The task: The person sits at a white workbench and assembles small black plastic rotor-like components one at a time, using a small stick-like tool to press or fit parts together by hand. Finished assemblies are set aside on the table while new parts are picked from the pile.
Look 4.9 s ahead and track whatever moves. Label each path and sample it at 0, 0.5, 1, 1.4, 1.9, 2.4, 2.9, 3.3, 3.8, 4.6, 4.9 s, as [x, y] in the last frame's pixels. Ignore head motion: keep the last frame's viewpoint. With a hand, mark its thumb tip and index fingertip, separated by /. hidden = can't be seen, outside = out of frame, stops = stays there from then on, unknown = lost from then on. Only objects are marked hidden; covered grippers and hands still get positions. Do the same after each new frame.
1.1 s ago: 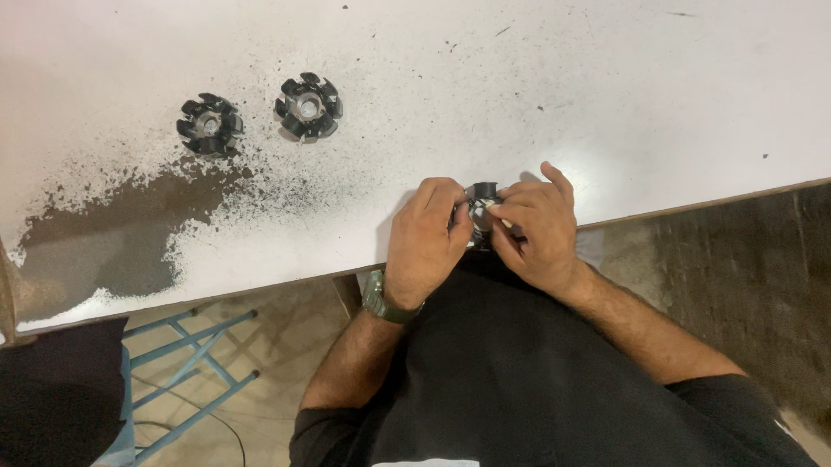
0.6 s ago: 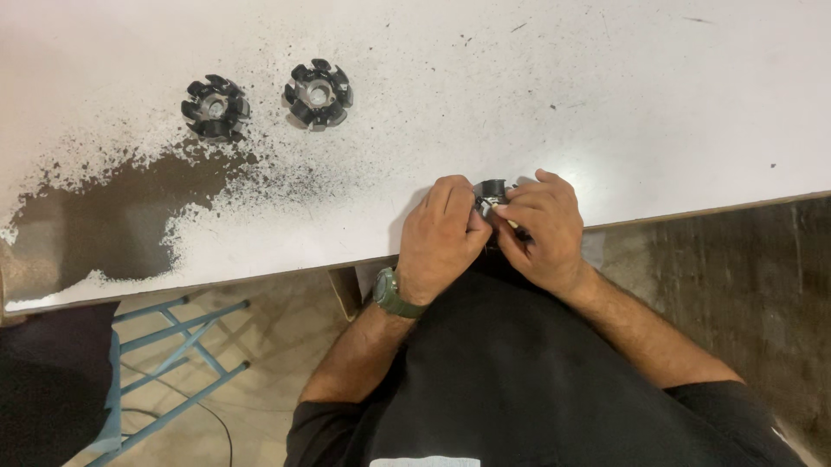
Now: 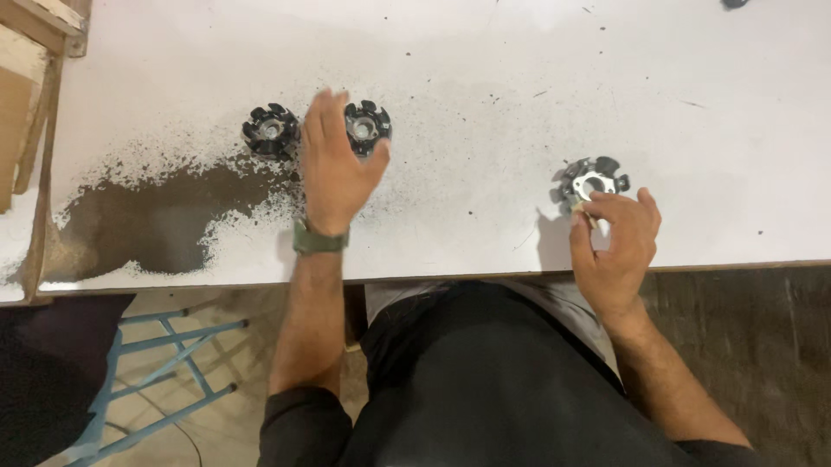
black rotor with metal hub: [592, 187] [616, 174] stops
black rotor with metal hub: [364, 127] [446, 228] [481, 245] [481, 249] [481, 249] [483, 249] [483, 249] [480, 250] [482, 253] [483, 257] [488, 259]
small stick-like tool: [588, 215] [560, 221] [524, 239] [513, 260] [510, 257] [511, 255] [507, 253] [516, 248] [516, 244] [509, 259] [506, 259]
left hand: [391, 145]/[353, 101] [466, 260]/[445, 172] [489, 258]/[487, 217] [480, 250]/[478, 236] [481, 253]/[479, 241] [484, 249]/[478, 240] [484, 246]/[476, 243] [475, 238]/[474, 224] [477, 246]/[478, 233] [465, 252]/[467, 238] [472, 257]/[470, 243]
right hand: [576, 216]/[583, 207] [559, 230]/[567, 221] [523, 247]/[531, 236] [505, 259]/[509, 246] [502, 255]/[503, 245] [504, 255]/[507, 242] [504, 254]/[503, 244] [506, 246]/[511, 235] [504, 245]/[508, 233] [499, 257]/[502, 248] [498, 255]/[500, 249]

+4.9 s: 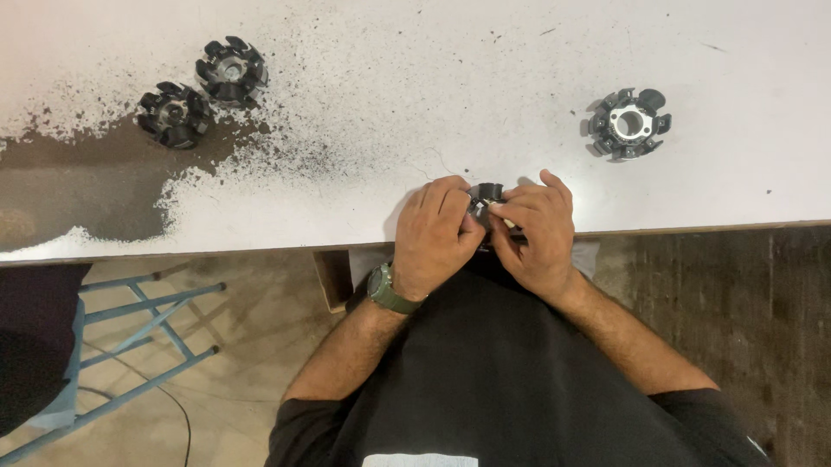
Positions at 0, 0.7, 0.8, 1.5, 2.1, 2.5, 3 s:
black rotor with metal hub: [630, 123] [649, 107] [678, 96] stops
black rotor with metal hub: [483, 218] [618, 129] stops
black rotor with metal hub: [230, 70] [230, 70] [230, 70] [391, 154] [478, 210] stops
small stick-like tool: [503, 218] [624, 161] [622, 166] [551, 186] [526, 197] [504, 220] [502, 221]
left hand: [465, 216]/[465, 201] [353, 134]/[295, 89] [312, 102]/[231, 50] [421, 186]/[395, 101] [491, 230]/[481, 184] [474, 217]/[471, 202] [473, 212]/[473, 200]
right hand: [493, 214]/[497, 207] [608, 159]/[620, 154] [615, 165]/[625, 162] [548, 187]/[555, 177] [519, 201]/[529, 188] [494, 222]/[503, 205] [494, 220]/[499, 208]

